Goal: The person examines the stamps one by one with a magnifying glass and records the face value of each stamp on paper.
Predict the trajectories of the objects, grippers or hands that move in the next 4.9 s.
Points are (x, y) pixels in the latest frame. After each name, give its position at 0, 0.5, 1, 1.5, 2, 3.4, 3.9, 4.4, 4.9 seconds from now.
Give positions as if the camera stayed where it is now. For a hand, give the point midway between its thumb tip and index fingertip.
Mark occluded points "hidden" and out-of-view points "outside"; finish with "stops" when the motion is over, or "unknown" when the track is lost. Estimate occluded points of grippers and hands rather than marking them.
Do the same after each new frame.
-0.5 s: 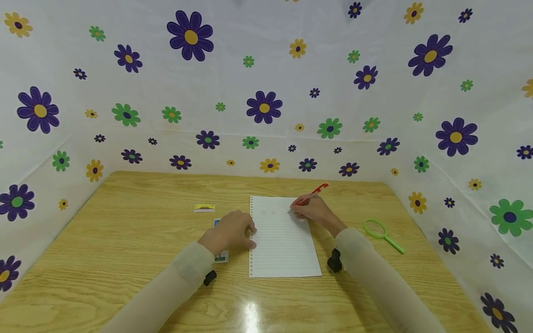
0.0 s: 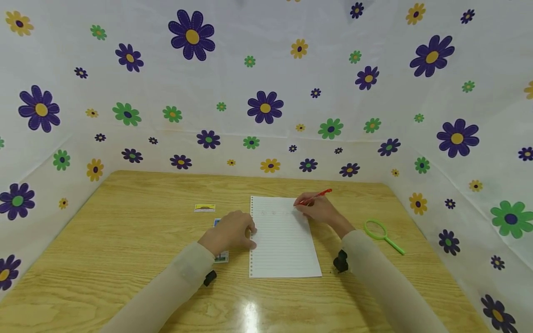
red pen: (312, 197) (317, 210) (321, 219) (329, 228) (337, 235) (336, 243) stops
right hand: (296, 206) (308, 204) (316, 208) (324, 212) (332, 216) (331, 222) stops

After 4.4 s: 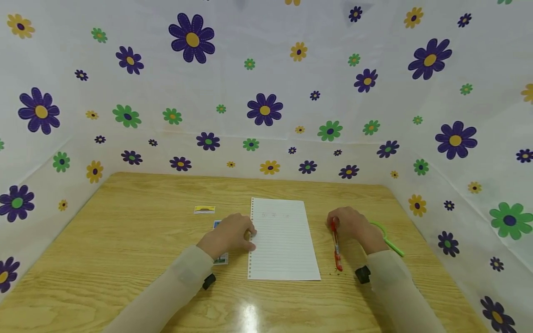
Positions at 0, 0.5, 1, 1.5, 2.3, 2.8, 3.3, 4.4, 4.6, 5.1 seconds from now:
green magnifying glass: (384, 238) (384, 238) (384, 238) (384, 238) (384, 238) (384, 238) (384, 238) (385, 241) (382, 240) (355, 228)
left hand: (258, 239) (257, 239) (257, 239) (246, 219) (224, 220) stops
right hand: (332, 224) (332, 224) (332, 224) (338, 220) (358, 224) (365, 224) (376, 230) (384, 241) (380, 238) (355, 227)

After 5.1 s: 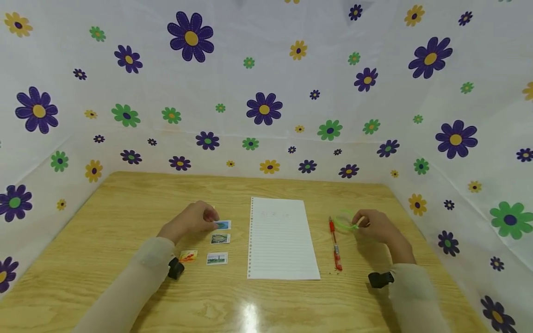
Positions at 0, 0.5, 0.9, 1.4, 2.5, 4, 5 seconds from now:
green magnifying glass: (355, 228) (323, 221) (306, 221) (292, 220) (262, 221) (242, 225) (241, 226)
right hand: (355, 227) (326, 219) (309, 219) (294, 218) (266, 218) (247, 221) (246, 223)

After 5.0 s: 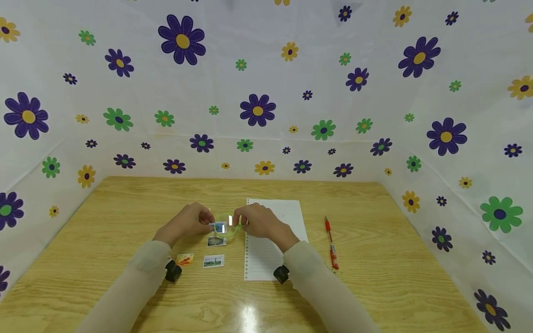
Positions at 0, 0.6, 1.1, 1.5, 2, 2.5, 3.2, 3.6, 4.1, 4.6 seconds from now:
green magnifying glass: (236, 228) (237, 227) (237, 228) (243, 227) (272, 220) (302, 218) (338, 220) (350, 220) (358, 225) (362, 229)
right hand: (242, 224) (241, 224) (241, 226) (248, 224) (276, 219) (305, 218) (337, 219) (349, 221) (357, 224) (362, 228)

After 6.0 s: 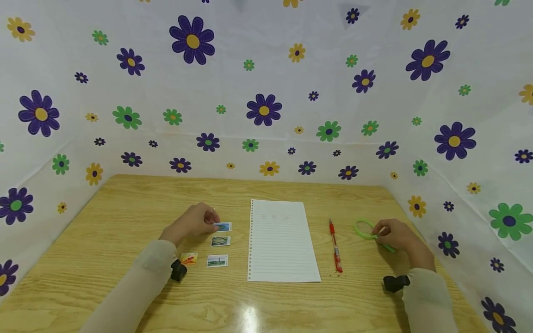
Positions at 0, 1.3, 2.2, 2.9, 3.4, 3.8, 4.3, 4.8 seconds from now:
red pen: (335, 246) (335, 246) (335, 239) (324, 207) (315, 193) (305, 198) (293, 203) (289, 204)
left hand: (222, 224) (235, 219) (253, 230) stops
right hand: (374, 235) (342, 224) (331, 230) (321, 216) (304, 211) (287, 211) (273, 214) (270, 215)

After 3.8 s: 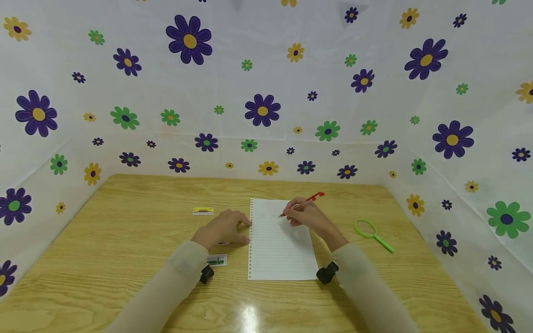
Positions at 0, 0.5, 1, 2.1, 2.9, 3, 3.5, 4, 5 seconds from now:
red pen: (301, 204) (290, 208) (286, 208) (285, 207) (286, 208) (286, 208) (285, 208) (286, 207) (290, 213)
right hand: (286, 211) (272, 214) (269, 215) (269, 215) (270, 215) (270, 215) (270, 216) (270, 215) (281, 213)

